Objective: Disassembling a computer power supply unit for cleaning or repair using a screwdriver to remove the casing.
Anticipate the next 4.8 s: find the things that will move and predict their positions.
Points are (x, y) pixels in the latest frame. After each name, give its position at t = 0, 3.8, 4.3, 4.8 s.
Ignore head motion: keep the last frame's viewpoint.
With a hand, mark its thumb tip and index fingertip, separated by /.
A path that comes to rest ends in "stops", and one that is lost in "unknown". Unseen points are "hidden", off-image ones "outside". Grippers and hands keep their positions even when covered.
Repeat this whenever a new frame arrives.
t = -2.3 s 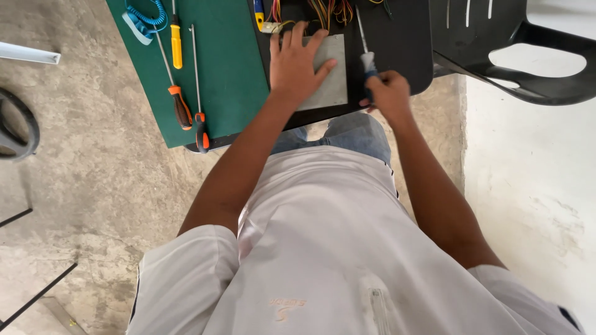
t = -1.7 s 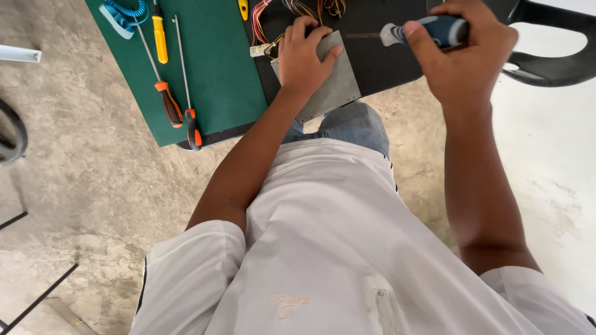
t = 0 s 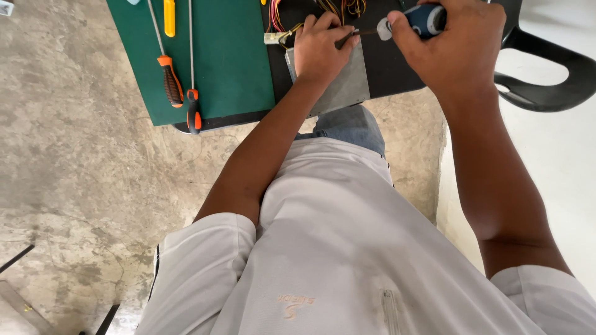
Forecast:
blue and grey handled screwdriver: (402, 25) hidden hidden (453, 38)
left hand: (356, 37)/(351, 28) (368, 29)/(354, 40) (376, 33)/(359, 38) (359, 119)/(349, 32)

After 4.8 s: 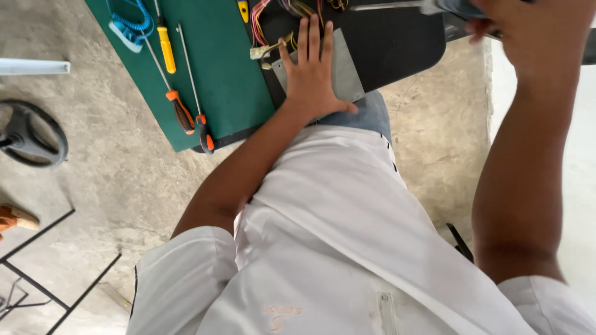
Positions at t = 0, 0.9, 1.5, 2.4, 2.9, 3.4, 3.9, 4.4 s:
grey metal power supply unit with cables: (321, 74) (279, 65) (272, 69) (248, 61) (274, 56) (287, 30) (294, 41) (305, 64)
blue and grey handled screwdriver: (438, 6) (455, 49) (426, 80) (407, 169) (448, 141) (449, 129) (430, 117) (400, 121)
left hand: (359, 109)/(329, 24) (266, 121)/(236, 39) (201, 65)/(237, 33) (156, 58)/(208, 21) (323, 86)/(144, 37) (340, 86)/(188, 4) (337, 84)/outside (335, 97)/(296, 10)
right hand: outside/(497, 1) (499, 57)/(443, 59) (435, 112)/(403, 86) (418, 207)/(416, 160) (459, 179)/(452, 136) (458, 167)/(461, 124) (436, 153)/(445, 116) (406, 144)/(406, 113)

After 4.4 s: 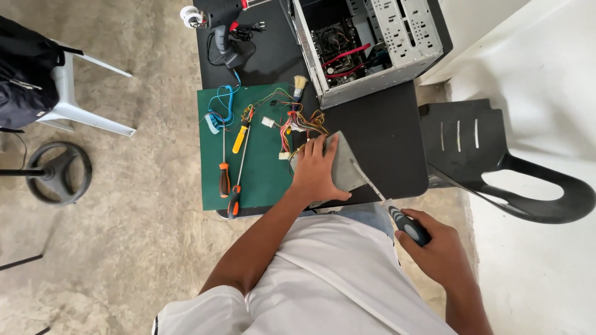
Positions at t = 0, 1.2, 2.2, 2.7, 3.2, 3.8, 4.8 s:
grey metal power supply unit with cables: (333, 167) (336, 180) stops
blue and grey handled screwdriver: (398, 217) (395, 185) (383, 162) (376, 151) (375, 142) (372, 140) (364, 142)
left hand: (349, 195)/(336, 136) (355, 207)/(350, 154) (353, 152)/(349, 152) (352, 154)/(352, 153) (352, 152)/(353, 150) (346, 151)/(353, 151) (352, 151)/(361, 143)
right hand: (401, 234)/(402, 213) (400, 195)/(405, 181) (387, 171)/(396, 156) (377, 156)/(384, 144) (380, 138)/(390, 134) (375, 134)/(391, 148) (382, 143)/(362, 139)

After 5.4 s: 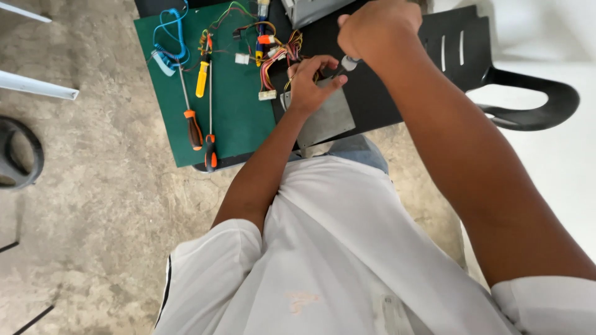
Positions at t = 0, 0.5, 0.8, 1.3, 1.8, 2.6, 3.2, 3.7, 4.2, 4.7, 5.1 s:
blue and grey handled screwdriver: (350, 61) (340, 47) (333, 54) (353, 60) (354, 61) (348, 56) (348, 55) (344, 54) (355, 51) (360, 60) (352, 54)
left hand: (345, 77)/(336, 66) (329, 69)/(327, 78) (322, 78)/(337, 81) (334, 78)/(342, 82) (339, 79)/(340, 77) (332, 77)/(339, 71) (338, 75)/(340, 69) (338, 76)/(340, 75) (334, 73)/(341, 72) (341, 77)/(346, 68) (335, 74)/(339, 71)
right hand: (360, 31)/(338, 8) (334, 69)/(372, 75) (346, 64)/(323, 45) (352, 63)/(338, 22) (332, 18)/(381, 57) (370, 61)/(347, 37) (352, 52)/(366, 37) (339, 52)/(358, 24) (342, 18)/(375, 14) (380, 37)/(362, 22) (351, 22)/(360, 22)

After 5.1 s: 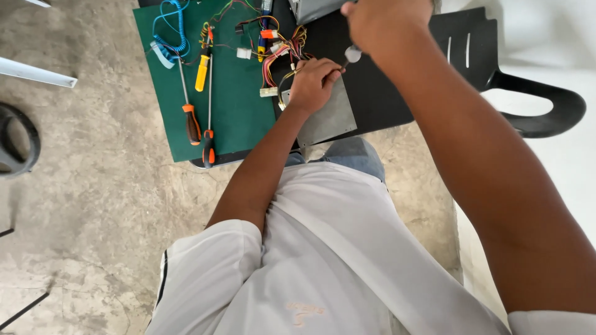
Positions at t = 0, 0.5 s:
right hand: (355, 20)/(364, 20) (366, 44)/(372, 33)

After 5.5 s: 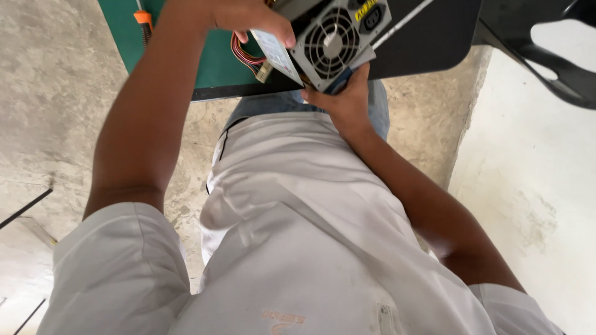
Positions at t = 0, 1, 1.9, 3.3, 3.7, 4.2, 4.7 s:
grey metal power supply unit with cables: (321, 39) (355, 20) (358, 35) outside outside outside outside
blue and grey handled screwdriver: (358, 61) (390, 59) (420, 55) outside stops
left hand: (296, 45)/(281, 39) (363, 63)/(324, 4) (360, 83)/(337, 9) unknown
right hand: (303, 90)/(349, 48) (373, 73)/(377, 42) (407, 30)/(402, 48) (411, 3)/outside stops

